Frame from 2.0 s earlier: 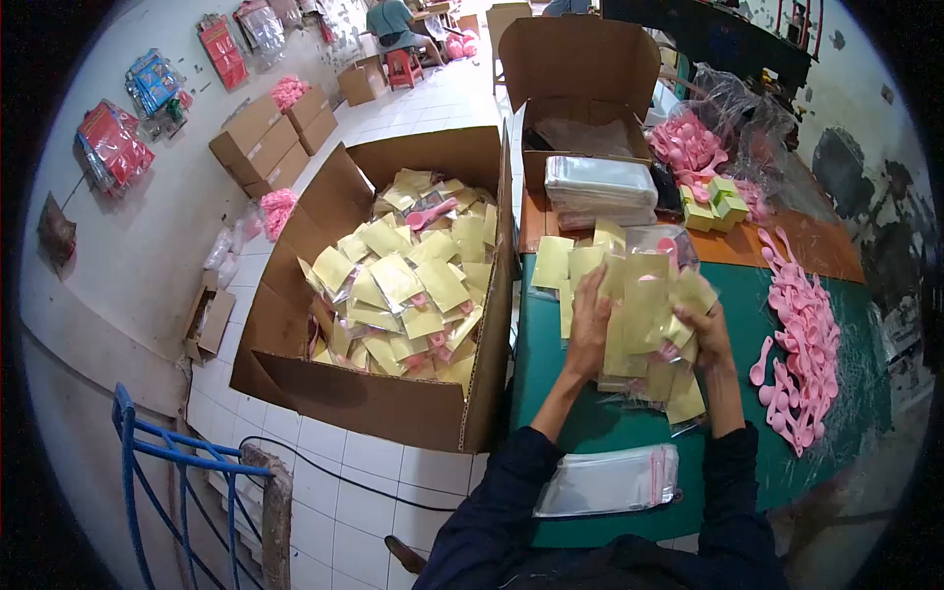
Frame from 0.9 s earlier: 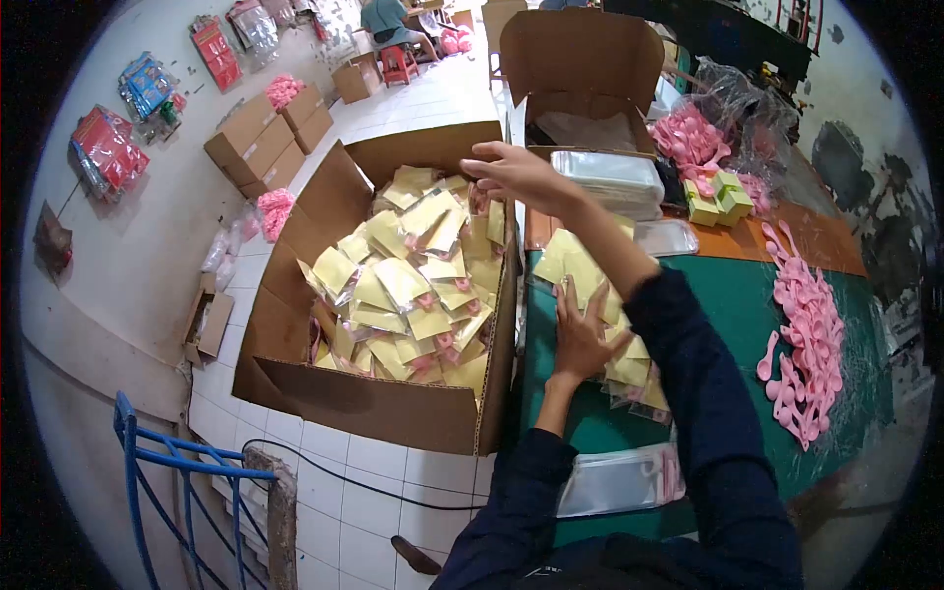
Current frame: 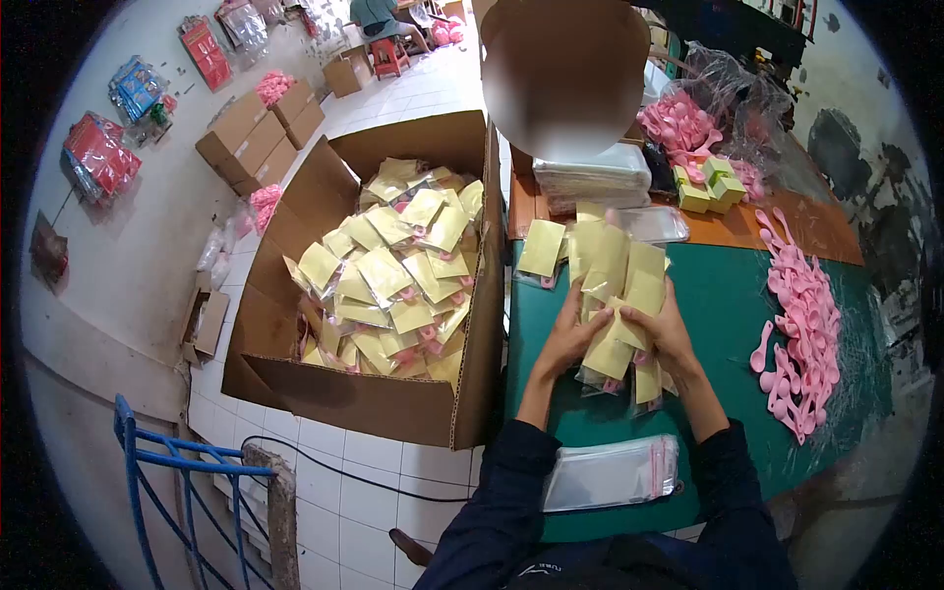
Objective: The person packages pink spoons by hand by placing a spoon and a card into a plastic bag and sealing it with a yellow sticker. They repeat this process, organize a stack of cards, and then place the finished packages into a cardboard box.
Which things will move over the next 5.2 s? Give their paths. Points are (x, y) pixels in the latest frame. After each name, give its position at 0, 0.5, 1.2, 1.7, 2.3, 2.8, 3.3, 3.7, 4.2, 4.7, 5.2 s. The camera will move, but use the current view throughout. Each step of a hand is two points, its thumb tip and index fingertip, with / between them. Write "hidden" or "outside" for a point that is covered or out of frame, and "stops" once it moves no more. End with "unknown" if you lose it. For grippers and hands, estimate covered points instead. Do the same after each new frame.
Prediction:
bunch of yellow spoon packets: (622, 305) (653, 298) (705, 227) (390, 172) (393, 230) (393, 230) (393, 230) (393, 230) (393, 230) hidden hidden
small bunch of yellow spoon packets: (558, 248) (558, 248) (558, 248) (558, 248) (555, 246) (574, 252) (584, 253) (594, 252) (420, 147) (367, 224) (367, 224)
single yellow spoon packet: hidden hidden (655, 323) (655, 323) (644, 321) (580, 261) (589, 259) (603, 263) hidden hidden hidden
left hand: (609, 310)/(590, 273) (583, 284)/(566, 262) (576, 288)/(571, 279) (560, 308)/(560, 286) (553, 260)/(530, 244) (559, 260)/(536, 232) (568, 260)/(541, 228) (550, 249)/(557, 241) (543, 248)/(563, 248) (631, 430)/(641, 405) (393, 418)/(392, 402)
right hand: (622, 309)/(648, 271) (669, 294)/(676, 267) (739, 224)/(720, 205) (396, 125)/(411, 135) (652, 348)/(658, 311) (582, 271)/(607, 244) (588, 258)/(588, 232) (605, 257)/(603, 237) (425, 128)/(442, 124) (461, 384)/(454, 346) (465, 443)/(412, 424)

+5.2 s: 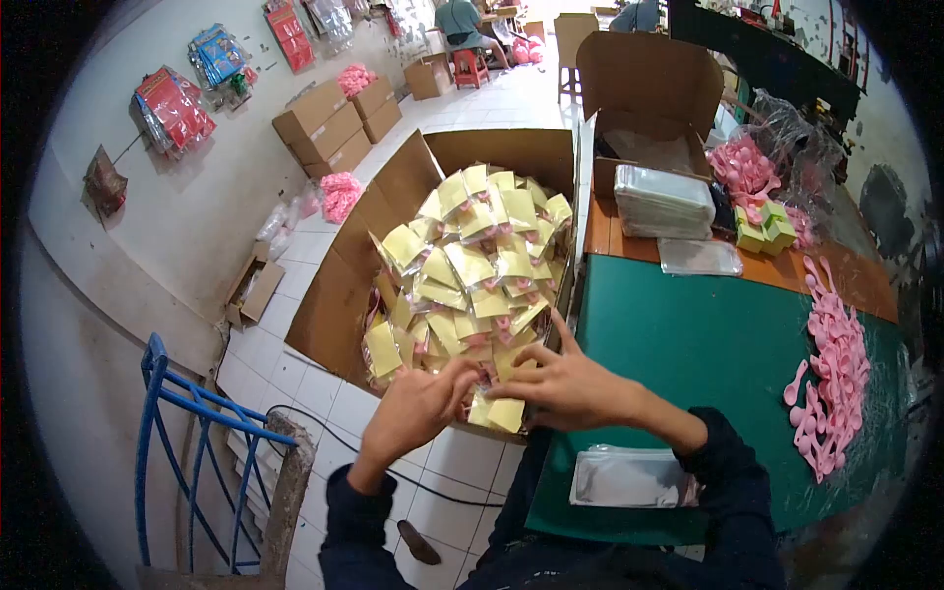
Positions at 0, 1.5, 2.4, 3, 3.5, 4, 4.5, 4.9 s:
large cardboard box: (445, 280) (460, 266) (456, 270) (456, 269) (457, 272) (461, 260) (463, 270) (458, 272)
left hand: (473, 382)/(472, 370) (432, 263)/(429, 227) (468, 352)/(490, 300) (422, 379)/(388, 365) (501, 276)/(490, 250) (542, 259)/(555, 237) (552, 250)/(556, 214) (519, 355)/(553, 298)
right hand: (530, 419)/(489, 391) (517, 419)/(516, 417) (515, 424)/(520, 421) (512, 422)/(508, 419) stops

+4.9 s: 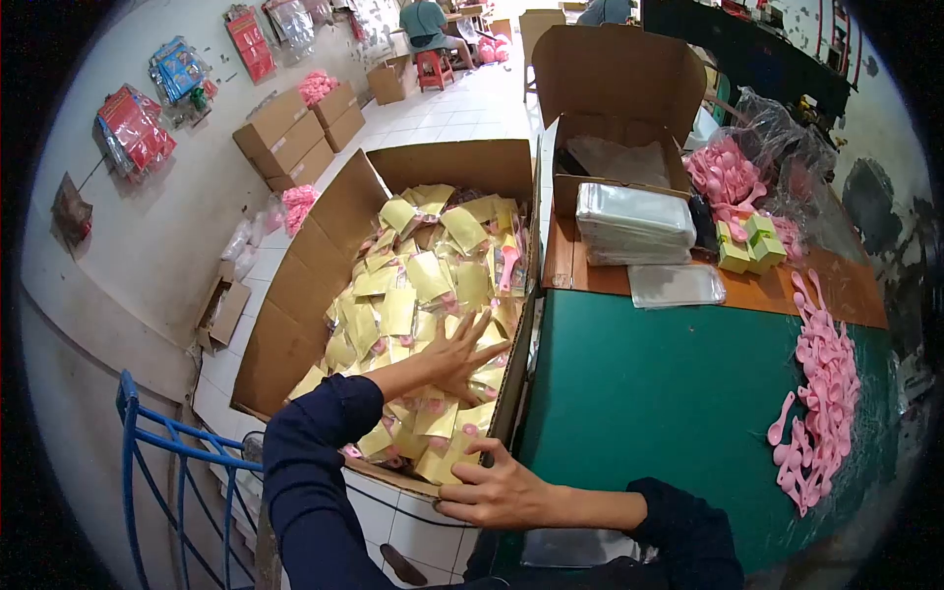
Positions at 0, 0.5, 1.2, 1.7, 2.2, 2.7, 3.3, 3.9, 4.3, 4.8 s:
thick stack of picture cards: (763, 233) (763, 233) (763, 233) (762, 234) (752, 314) (630, 421) (640, 427) (666, 442) (656, 442) (675, 435)
yellow-green paper band: hidden hidden hidden (762, 230) (748, 310) (624, 415) (640, 435) (663, 442) (654, 440) (644, 436)
left hand: (472, 408)/(508, 343) (454, 457)/(471, 405) (516, 570)/(545, 560) (508, 541)/(477, 518) (551, 542)/(549, 528) (619, 395)/(627, 376) (644, 419)/(629, 398) (645, 460)/(649, 419) (627, 462)/(627, 432) (627, 461)/(630, 431)
right hand: (455, 510)/(449, 508) (459, 508)/(456, 506) (698, 433)/(694, 415) (754, 246)/(781, 229) (777, 320)/(753, 315) (657, 454)/(644, 428) (643, 452)/(668, 419) (684, 453)/(693, 378) (665, 451)/(658, 423) (680, 451)/(671, 420)

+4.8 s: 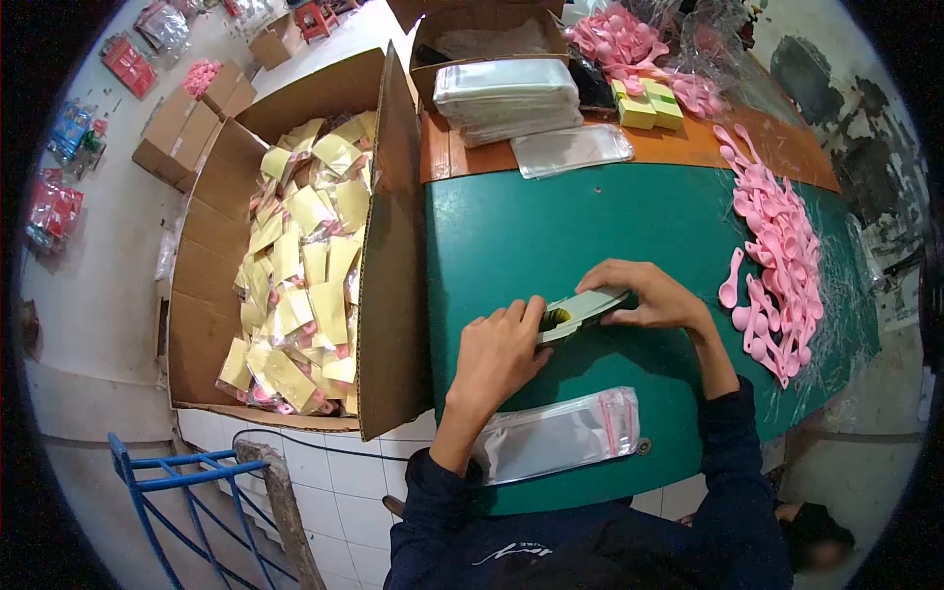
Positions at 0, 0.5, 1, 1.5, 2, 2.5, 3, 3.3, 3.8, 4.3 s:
thick stack of picture cards: (587, 307) (629, 268) (632, 264) (609, 274) (602, 276) (654, 185) (662, 148) (661, 149) (657, 147) (669, 149)
left hand: (546, 348)/(537, 312) (548, 348)/(537, 313) (552, 351)/(543, 310) (567, 338)/(550, 255) (568, 341)/(550, 255) (548, 356)/(542, 326) (543, 347)/(546, 323) (544, 347)/(544, 322) (546, 346)/(546, 319) (540, 338)/(534, 308)
right hand: (607, 327)/(583, 290) (651, 278)/(641, 253) (655, 279)/(647, 243) (618, 289)/(612, 255) (619, 290)/(610, 247) (664, 195)/(662, 170) (675, 149)/(674, 146) (668, 156)/(663, 122) (662, 173)/(651, 125) (560, 338)/(543, 299)

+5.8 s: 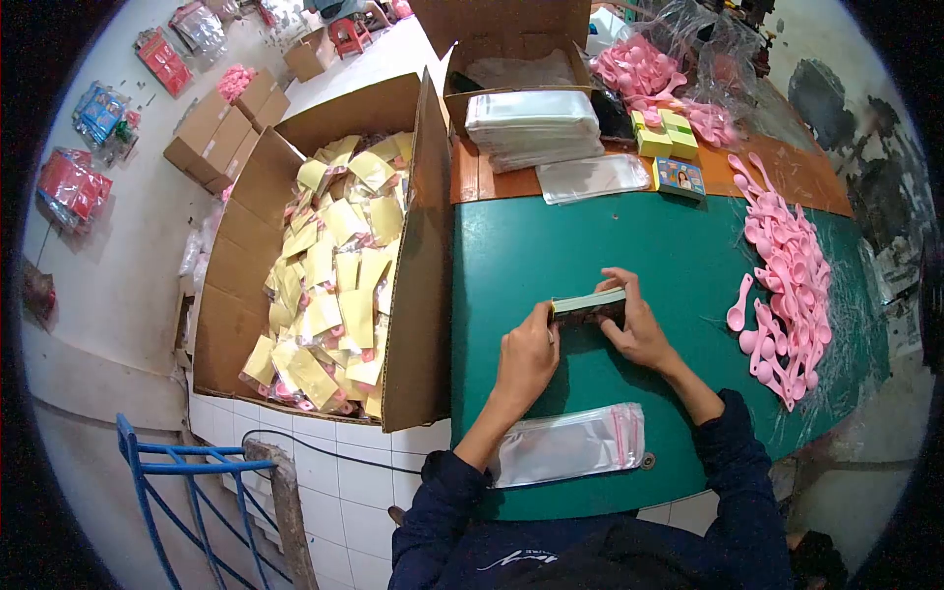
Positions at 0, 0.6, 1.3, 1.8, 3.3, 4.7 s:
thin stack of picture cards: (588, 307) (687, 169) stops
yellow-green paper band: hidden (535, 329) (597, 371) (861, 414) hidden hidden
pink plastic spoon: hidden hidden hidden hidden (748, 285) (688, 250)
left hand: (554, 324)/(550, 305) (553, 319)/(544, 294) (617, 359)/(615, 323) (499, 445)/(496, 421) (584, 436)/(585, 408) (589, 412)/(584, 404)
right hand: (603, 321)/(606, 278) (701, 168)/(699, 171) (603, 396)/(600, 348) (857, 412)/(858, 421) (747, 313)/(762, 282) (711, 264)/(717, 260)

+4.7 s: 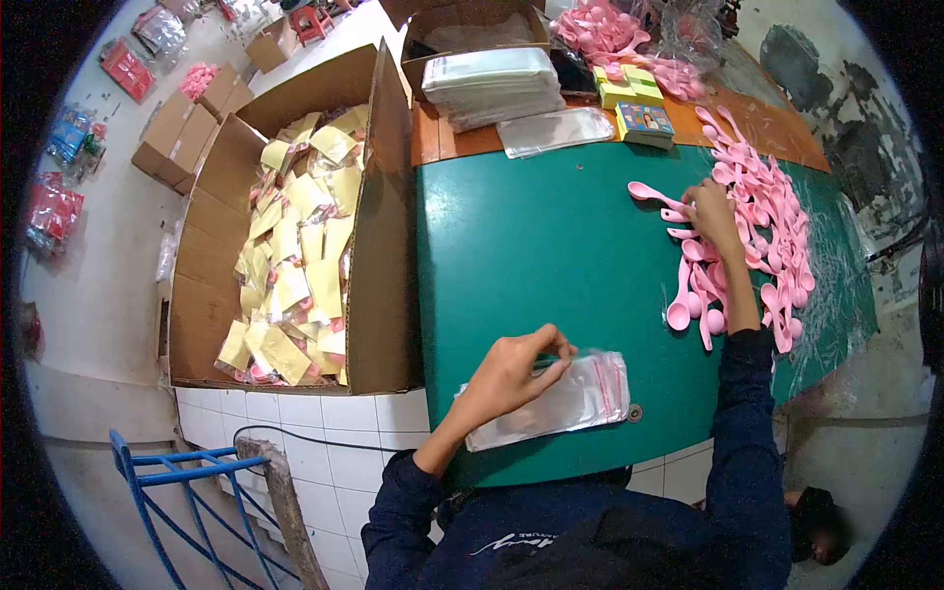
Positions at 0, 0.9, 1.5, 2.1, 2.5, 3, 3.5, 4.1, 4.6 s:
pink plastic spoon: (658, 198) (575, 194) (558, 209) (516, 244) (518, 255) (518, 267) (530, 279) (549, 238) hidden
clear plastic bag: (553, 395) (546, 226) (562, 223) (537, 213) (537, 228) (539, 249) (549, 266) (550, 225) (518, 217)
picture card with yellow back: hidden hidden hidden (645, 117) (593, 185) (595, 213) (576, 251) (546, 218) (517, 207)
left hand: (566, 361)/(559, 352) (526, 210)/(525, 193) (541, 212)/(554, 210) (516, 194)/(537, 202) (526, 204)/(545, 215) (537, 219)/(551, 230) (548, 246)/(549, 222) (510, 238)/(511, 208) (514, 262)/(492, 236)
right hand: (683, 210)/(690, 206) (628, 164)/(618, 150) (592, 173)/(597, 170) (658, 102)/(673, 104) (616, 167)/(613, 157) (614, 198)/(616, 186) (585, 253)/(582, 237) (575, 217)/(588, 216) (546, 273)/(535, 246)

